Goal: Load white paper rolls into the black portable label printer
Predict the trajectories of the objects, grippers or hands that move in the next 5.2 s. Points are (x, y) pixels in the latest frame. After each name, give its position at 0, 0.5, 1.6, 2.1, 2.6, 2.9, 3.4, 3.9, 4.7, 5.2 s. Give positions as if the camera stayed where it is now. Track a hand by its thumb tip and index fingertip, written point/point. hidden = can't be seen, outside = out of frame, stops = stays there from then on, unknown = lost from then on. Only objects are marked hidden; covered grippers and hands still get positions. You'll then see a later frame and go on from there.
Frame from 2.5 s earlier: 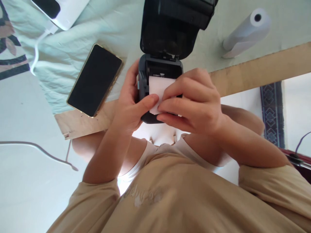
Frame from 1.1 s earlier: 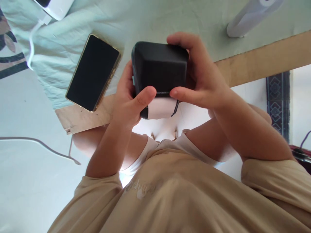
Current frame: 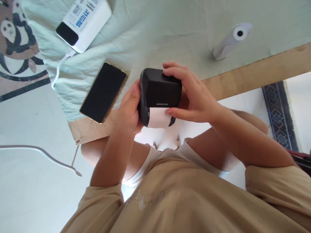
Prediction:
white paper roll with wide black core: (159, 117) (161, 112) (230, 57) (206, 58) (199, 62) stops
white paper roll with narrow core: (231, 42) (231, 42) (231, 42) (231, 42) (231, 42) (234, 38) (241, 39) (213, 62) (164, 102) (165, 107)
left hand: (138, 79)/(149, 82) (137, 74)/(152, 79) (151, 89)/(157, 77) (152, 88)/(157, 77) (153, 92)/(157, 79) (153, 91)/(157, 79) (153, 91)/(156, 78) (153, 95)/(154, 79) (157, 96)/(155, 81) (166, 114)/(151, 75)
right hand: (164, 117)/(157, 75) (168, 98)/(161, 71) (222, 64)/(205, 51) (196, 72)/(199, 50) (238, 45)/(248, 7) (224, 53)/(239, 18) (240, 41)/(241, 16) unknown

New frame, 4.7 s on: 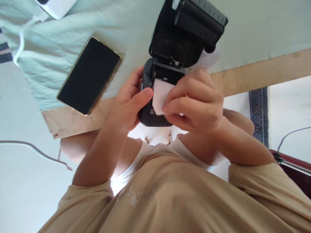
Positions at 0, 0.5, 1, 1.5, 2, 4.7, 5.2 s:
black portable label printer: (162, 84) (165, 84) (168, 86) (164, 90) (166, 91) (165, 82) (165, 84)
white paper roll with narrow core: (164, 96) (166, 102) (166, 104) (164, 115) (165, 117) (163, 94) (207, 64)
left hand: (160, 87)/(155, 70) (166, 109)/(151, 63) (166, 111)/(150, 62) (164, 112)/(148, 59) (157, 99)/(148, 61) (150, 81)/(157, 79) (150, 85)/(156, 77)
right hand: (165, 102)/(167, 109) (172, 108)/(172, 102) (196, 80)/(222, 36) (175, 99)/(174, 99) (171, 104)/(166, 68) (165, 89)/(162, 83) unknown

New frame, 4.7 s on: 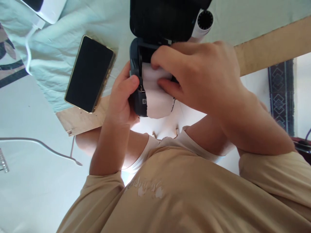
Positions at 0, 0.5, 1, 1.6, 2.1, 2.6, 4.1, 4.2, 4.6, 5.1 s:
white paper roll with wide black core: (201, 27) (201, 27) (201, 27) (201, 27) (204, 37) (173, 100) (183, 89) (181, 92) (175, 117) (167, 105)
white paper roll with narrow core: (157, 84) (205, 43) outside (235, 14) stops

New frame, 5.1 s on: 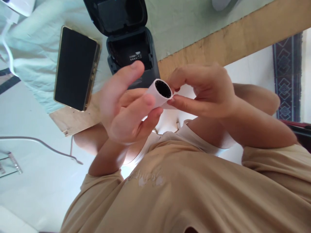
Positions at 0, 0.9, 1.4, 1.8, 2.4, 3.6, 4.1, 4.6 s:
black portable label printer: (132, 53) (132, 53) (132, 53) (132, 53) (132, 53) (134, 59) (111, 50) (129, 66)
white paper roll with wide black core: (156, 96) (165, 119) (163, 101) (162, 107) (162, 103) (151, 40) outside hidden
left hand: (159, 105)/(151, 89) (173, 165)/(172, 96) (174, 125)/(165, 107) (185, 131)/(172, 84) (186, 125)/(158, 84) (119, 72)/(117, 59) (92, 73)/(99, 40) (122, 75)/(123, 60)
right hand: (163, 103)/(169, 103) (163, 120)/(152, 109) (174, 116)/(169, 97) (170, 109)/(178, 98) (163, 120)/(172, 92) (159, 52)/(134, 49) unknown

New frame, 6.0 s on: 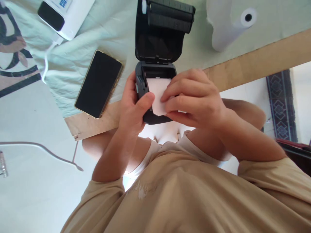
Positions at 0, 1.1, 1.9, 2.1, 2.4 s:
black portable label printer: (155, 84) (168, 88) stops
white paper roll with wide black core: (159, 94) (167, 113) stops
left hand: (152, 96)/(147, 73) (167, 111)/(149, 64) (160, 99)/(154, 74) (164, 98)/(154, 73) (162, 99)/(155, 71)
right hand: (165, 108)/(168, 108) (173, 99)/(168, 88) (173, 103)/(164, 61) (173, 106)/(164, 62) (174, 106)/(164, 61)

